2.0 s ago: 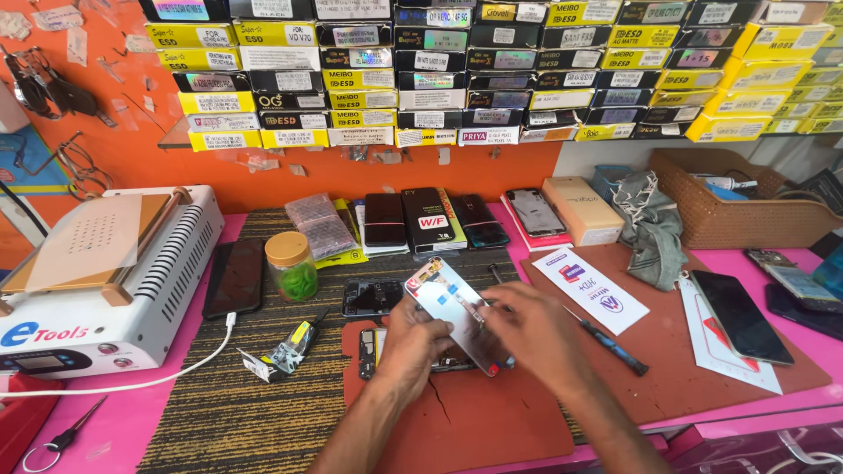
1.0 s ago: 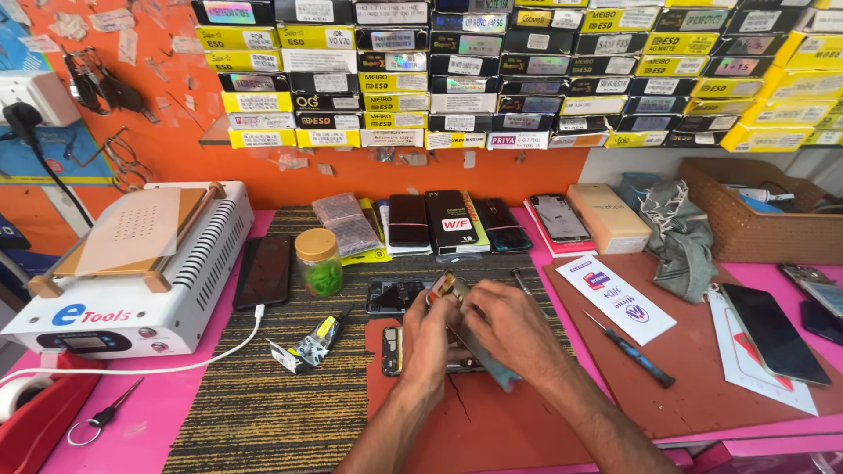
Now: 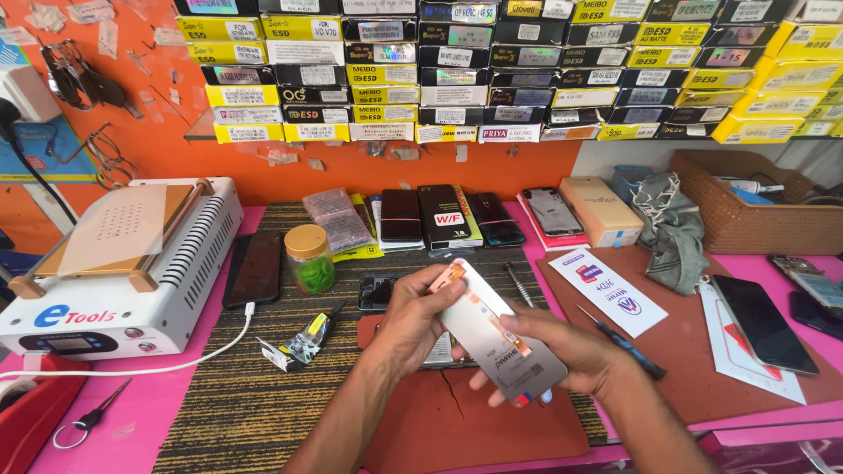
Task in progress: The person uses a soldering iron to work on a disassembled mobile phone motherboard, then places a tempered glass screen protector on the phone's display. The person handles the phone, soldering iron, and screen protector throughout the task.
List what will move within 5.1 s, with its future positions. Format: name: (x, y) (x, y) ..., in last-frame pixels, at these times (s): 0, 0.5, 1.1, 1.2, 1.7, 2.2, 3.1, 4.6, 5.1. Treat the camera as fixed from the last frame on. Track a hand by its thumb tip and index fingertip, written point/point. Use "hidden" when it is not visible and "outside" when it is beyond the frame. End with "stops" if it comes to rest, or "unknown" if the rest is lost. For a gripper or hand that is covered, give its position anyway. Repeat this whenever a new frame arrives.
replacement phone display with printed film: (495, 332) (529, 265) (503, 268) (484, 278) (468, 293) (483, 322) (491, 331) (533, 333) (533, 333)
opened phone body with battery: (435, 350) (443, 344) (442, 340) (436, 341) (419, 361) (431, 366) (433, 354) (422, 341) (392, 345)
small grey metal plate: hidden (514, 361) (514, 361) (514, 361) (514, 361) (514, 361) (515, 359) hidden (529, 302)
left hand: (460, 282)/(469, 279) (432, 380)/(430, 311) (448, 340)/(438, 327) (445, 344)/(436, 336) (416, 365)/(441, 380) (420, 346)/(411, 367) (443, 391)/(415, 317) (385, 346)/(385, 323) (375, 338)/(381, 332)
right hand: (509, 311)/(474, 321) (521, 300)/(537, 253) (497, 313)/(513, 234) (487, 329)/(491, 243) (477, 343)/(474, 251) (517, 361)/(476, 279) (514, 359)/(525, 354) (456, 349)/(452, 327) (414, 349)/(405, 346)

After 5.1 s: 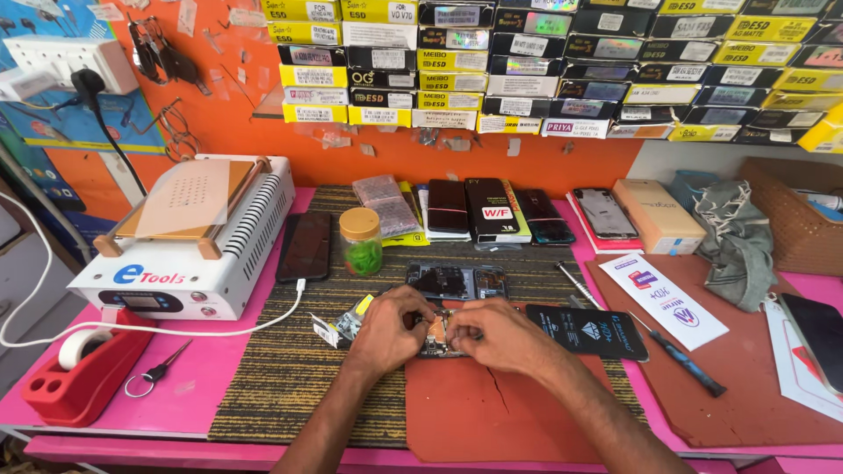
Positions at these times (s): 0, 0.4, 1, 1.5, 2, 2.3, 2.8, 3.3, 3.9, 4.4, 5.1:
opened phone body with battery: (439, 333) (441, 333) (450, 334) (463, 334) (460, 335) (464, 335) (461, 336) stops
left hand: (423, 325)/(429, 320) (421, 324)/(427, 319) (422, 325)/(429, 321) (437, 336)/(431, 324) (446, 337)/(436, 325) (429, 343)/(448, 339) (453, 342)/(449, 332) (449, 333)/(442, 319) (425, 313)/(434, 299) stops
right hand: (460, 340)/(451, 336) (453, 333)/(451, 334) (460, 336)/(452, 339) (481, 345)/(475, 338) (468, 322)/(458, 319) (465, 329)/(461, 313) (463, 334)/(462, 326) (461, 342)/(454, 336) (466, 346)/(451, 342) (466, 346)/(449, 340) (463, 353)/(448, 344)

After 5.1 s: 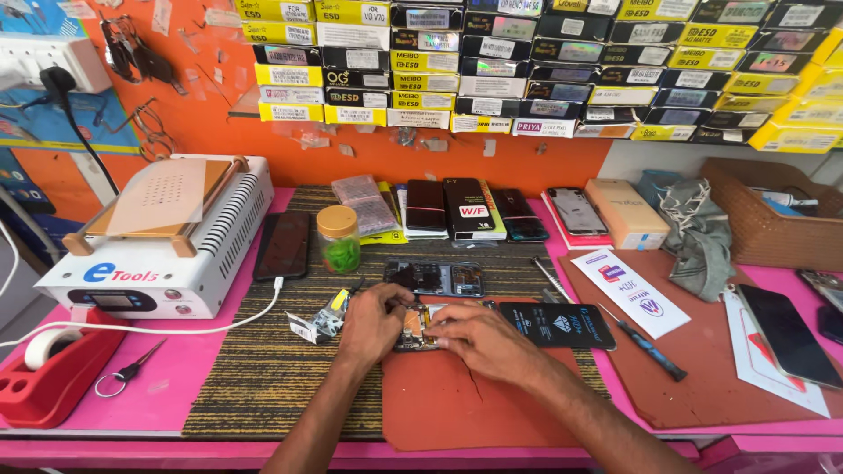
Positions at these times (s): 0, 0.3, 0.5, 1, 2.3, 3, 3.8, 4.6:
opened phone body with battery: (433, 327) (435, 327) (432, 325) (433, 327) (435, 330) (450, 323) stops
blue and black screwdriver: (647, 345) (647, 345) (647, 345) (647, 345) (647, 345) (647, 333) (471, 379) (472, 379)
left hand: (398, 309)/(406, 297) (399, 308)/(408, 297) (400, 309)/(408, 299) (400, 306)/(408, 298) (405, 303)/(410, 297) (415, 321)/(418, 305) stops
right hand: (439, 346)/(425, 337) (439, 344)/(428, 337) (440, 347)/(431, 340) (441, 318)/(425, 304) (448, 316)/(420, 316) (644, 343)/(650, 333) (478, 411)/(470, 367) (476, 411)/(469, 367)

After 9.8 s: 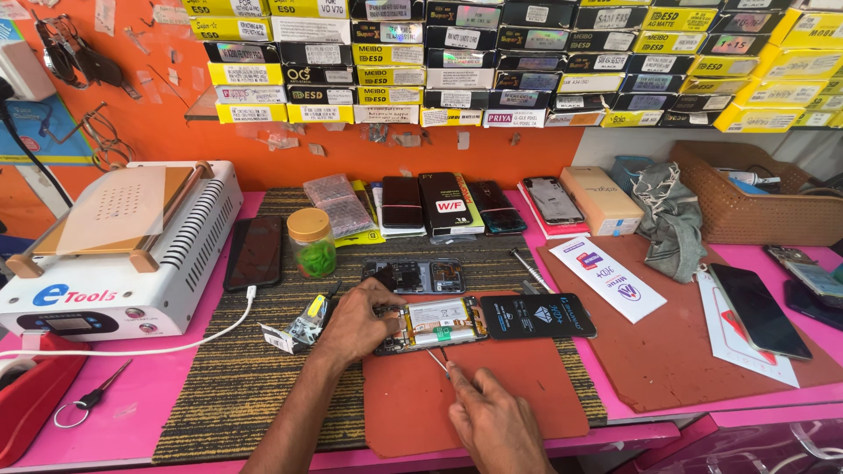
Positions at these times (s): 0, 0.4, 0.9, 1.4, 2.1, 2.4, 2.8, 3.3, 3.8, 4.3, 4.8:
replacement phone display with printed film: (537, 316) (537, 316) (537, 316) (537, 316) (537, 316) (537, 316) (537, 316) (530, 318) (534, 309) (461, 310) (449, 319)
opened phone body with battery: (431, 324) (431, 324) (431, 324) (431, 323) (431, 324) (433, 324) (433, 324) (432, 325) (430, 325) (442, 332) (445, 342)
blue and black screwdriver: (453, 375) (453, 375) (454, 376) (454, 376) (456, 375) (482, 378) (616, 314) (619, 317) (621, 320) stops
left hand: (399, 325)/(403, 306) (399, 326)/(403, 306) (399, 327)/(403, 306) (396, 328)/(402, 305) (398, 327)/(401, 306) (396, 327)/(401, 307) (397, 326)/(400, 305) (398, 325)/(401, 306) (399, 328)/(401, 308) (445, 356)/(415, 268) (436, 357)/(411, 274)
right hand: (460, 405)/(453, 363) (459, 406)/(453, 363) (459, 406)/(453, 363) (461, 405)/(454, 364) (465, 404)/(456, 362) (487, 388)/(478, 350) (613, 319)/(622, 292) (572, 343)/(544, 284) (568, 336)/(549, 258) (500, 337)/(473, 250) (519, 292)/(517, 270)

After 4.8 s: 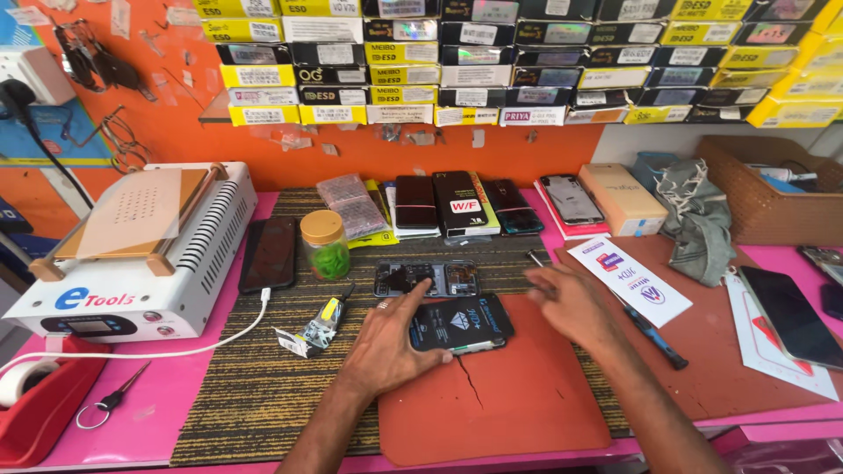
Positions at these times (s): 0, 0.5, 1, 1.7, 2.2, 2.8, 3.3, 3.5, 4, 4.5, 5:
replacement phone display with printed film: (458, 323) (463, 319) (458, 279) (429, 283) stops
opened phone body with battery: (454, 345) (456, 343) (435, 330) (435, 328) (434, 333) stops
small whitish square piece: hidden (591, 339) (505, 308) (474, 301) (469, 305) stops
left hand: (445, 361)/(419, 275) (441, 369)/(422, 291) (460, 332)/(434, 295) (443, 294)/(439, 278) (447, 299)/(436, 275) stops
right hand: (531, 292)/(529, 270) (591, 340)/(597, 332) (506, 319)/(512, 305) (481, 312)/(481, 293) (475, 311)/(474, 295) stops

